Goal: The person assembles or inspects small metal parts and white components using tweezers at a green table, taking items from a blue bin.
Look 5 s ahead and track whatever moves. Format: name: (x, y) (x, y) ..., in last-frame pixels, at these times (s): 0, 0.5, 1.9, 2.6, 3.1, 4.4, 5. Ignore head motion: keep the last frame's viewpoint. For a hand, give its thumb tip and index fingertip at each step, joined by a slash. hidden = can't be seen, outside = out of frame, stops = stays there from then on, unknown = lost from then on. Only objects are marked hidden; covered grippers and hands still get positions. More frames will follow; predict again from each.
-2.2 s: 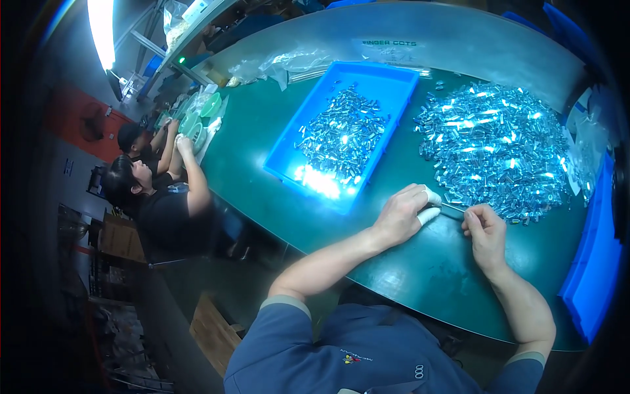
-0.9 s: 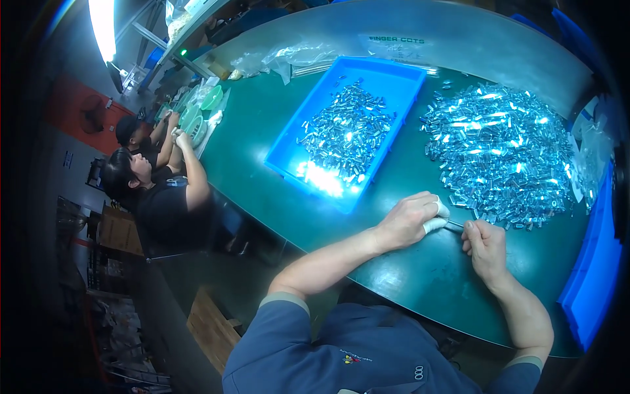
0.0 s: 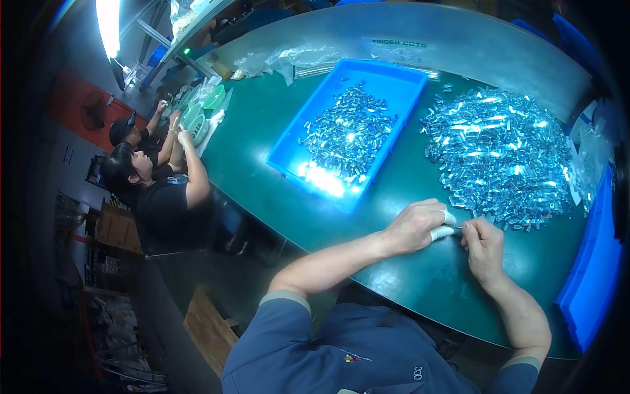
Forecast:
thin metal rod tool: (458, 228) (456, 214) (451, 216) (454, 230) (448, 228) (444, 221) (448, 215)
small shiny metal sleeve: hidden hidden (436, 213) (451, 230) (440, 228) hidden hidden
left hand: (450, 233)/(451, 224) (419, 199)/(422, 189) (434, 219)/(436, 210) (446, 233)/(448, 223) (443, 235)/(444, 224) (420, 212)/(422, 203) (424, 205)/(430, 194)
right hand: (465, 224)/(464, 235) (471, 212)/(465, 234) (458, 214)/(454, 220) (461, 227)/(456, 243) (460, 225)/(458, 234) (459, 221)/(456, 231) (461, 218)/(458, 222)

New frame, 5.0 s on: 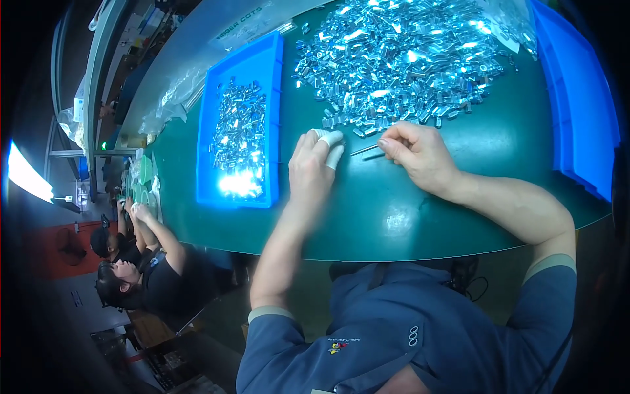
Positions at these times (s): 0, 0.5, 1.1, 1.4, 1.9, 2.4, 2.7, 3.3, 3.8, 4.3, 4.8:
small shiny metal sleeve: (341, 143) (348, 154) (365, 163) hidden hidden hidden hidden hidden hidden hidden hidden
small shiny metal sleeve: hidden hidden hidden hidden hidden (314, 148) (322, 151) (359, 156) (367, 159) hidden hidden
left hand: (341, 152)/(338, 139) (348, 162)/(344, 152) (367, 170)/(361, 161) (339, 165)/(333, 158) (319, 138)/(317, 117) (319, 155)/(315, 136) (325, 155)/(321, 143) (357, 163)/(352, 154) (367, 163)/(363, 154) (316, 156)/(310, 148) (328, 130)/(320, 121)
right hand: (382, 143)/(383, 148) (382, 142)/(383, 146) (374, 158)/(388, 163) (378, 145)/(387, 160) (377, 142)/(388, 160) (379, 143)/(383, 151) (379, 144)/(383, 151) (379, 147)/(384, 156) (374, 153)/(386, 166) (378, 146)/(382, 157) (375, 149)/(379, 156)

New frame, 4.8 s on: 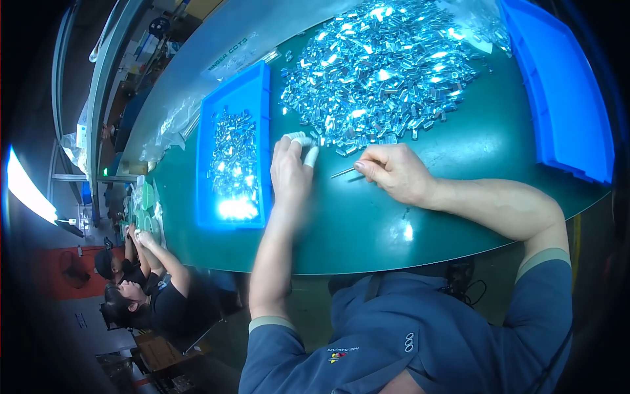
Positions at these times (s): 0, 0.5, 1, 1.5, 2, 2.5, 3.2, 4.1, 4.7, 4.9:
thin metal rod tool: (345, 171) (350, 165) (354, 173) (350, 179) (363, 151) (368, 157) (347, 181) stops
small shiny metal sleeve: (314, 144) (333, 169) (351, 175) (342, 185) hidden hidden hidden hidden hidden hidden
left hand: (316, 151)/(308, 143) (333, 177)/(329, 167) (351, 182)/(346, 175) (341, 186)/(336, 179) (304, 135)/(288, 120) (344, 125)/(328, 113) (311, 98)/(302, 89) (306, 134)/(290, 121) (308, 160)/(298, 139) (303, 184)/(296, 163)
right hand: (359, 165)/(364, 171) (363, 159)/(365, 164) (359, 173)/(373, 179) (357, 176)/(367, 181) (377, 149)/(378, 158) (381, 153)/(385, 162) (361, 177)/(366, 179) stops

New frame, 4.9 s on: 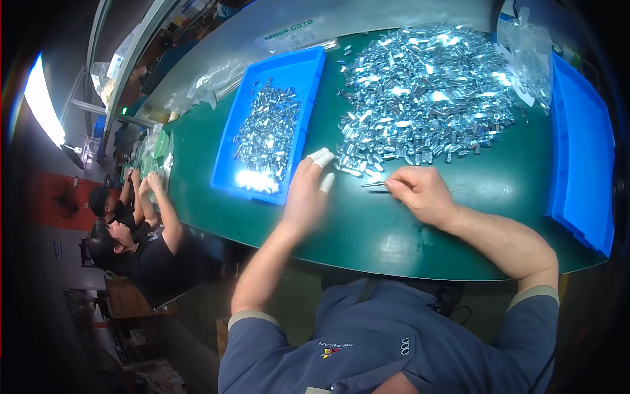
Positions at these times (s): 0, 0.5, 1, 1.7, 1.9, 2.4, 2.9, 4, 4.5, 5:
thin metal rod tool: (374, 184) (376, 184) (374, 186) (383, 195) (382, 196) (380, 184) (376, 187) (385, 194) stops
small shiny metal sleeve: hidden (340, 176) (356, 189) (380, 198) (380, 199) hidden hidden hidden hidden hidden
small shiny metal sleeve: hidden hidden hidden hidden hidden hidden (339, 164) (385, 198) stops
left hand: (330, 174)/(329, 152) (338, 186)/(338, 169) (351, 196)/(355, 175) (377, 203)/(378, 192) (378, 204)/(378, 192) (294, 165)/(288, 151) (335, 173)/(338, 159) (379, 201)/(380, 190) stops
right hand: (389, 184)/(392, 187) (390, 184)/(394, 187) (389, 184)/(393, 188) (385, 192)/(396, 204) (384, 191)/(396, 205) (395, 178)/(394, 186) (392, 182)/(391, 189) (388, 187)/(397, 202) (388, 187)/(395, 198) (389, 185)/(397, 196)

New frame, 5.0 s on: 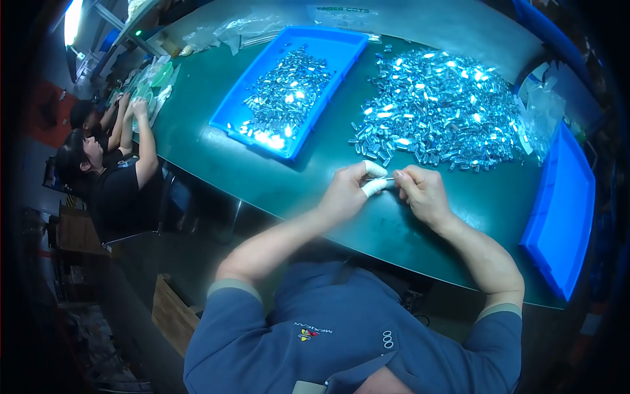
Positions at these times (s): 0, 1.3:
thin metal rod tool: (389, 178) (392, 164)
left hand: (384, 183)/(383, 176) (368, 165)/(369, 157)
right hand: (396, 173)/(398, 186) (405, 159)/(403, 169)

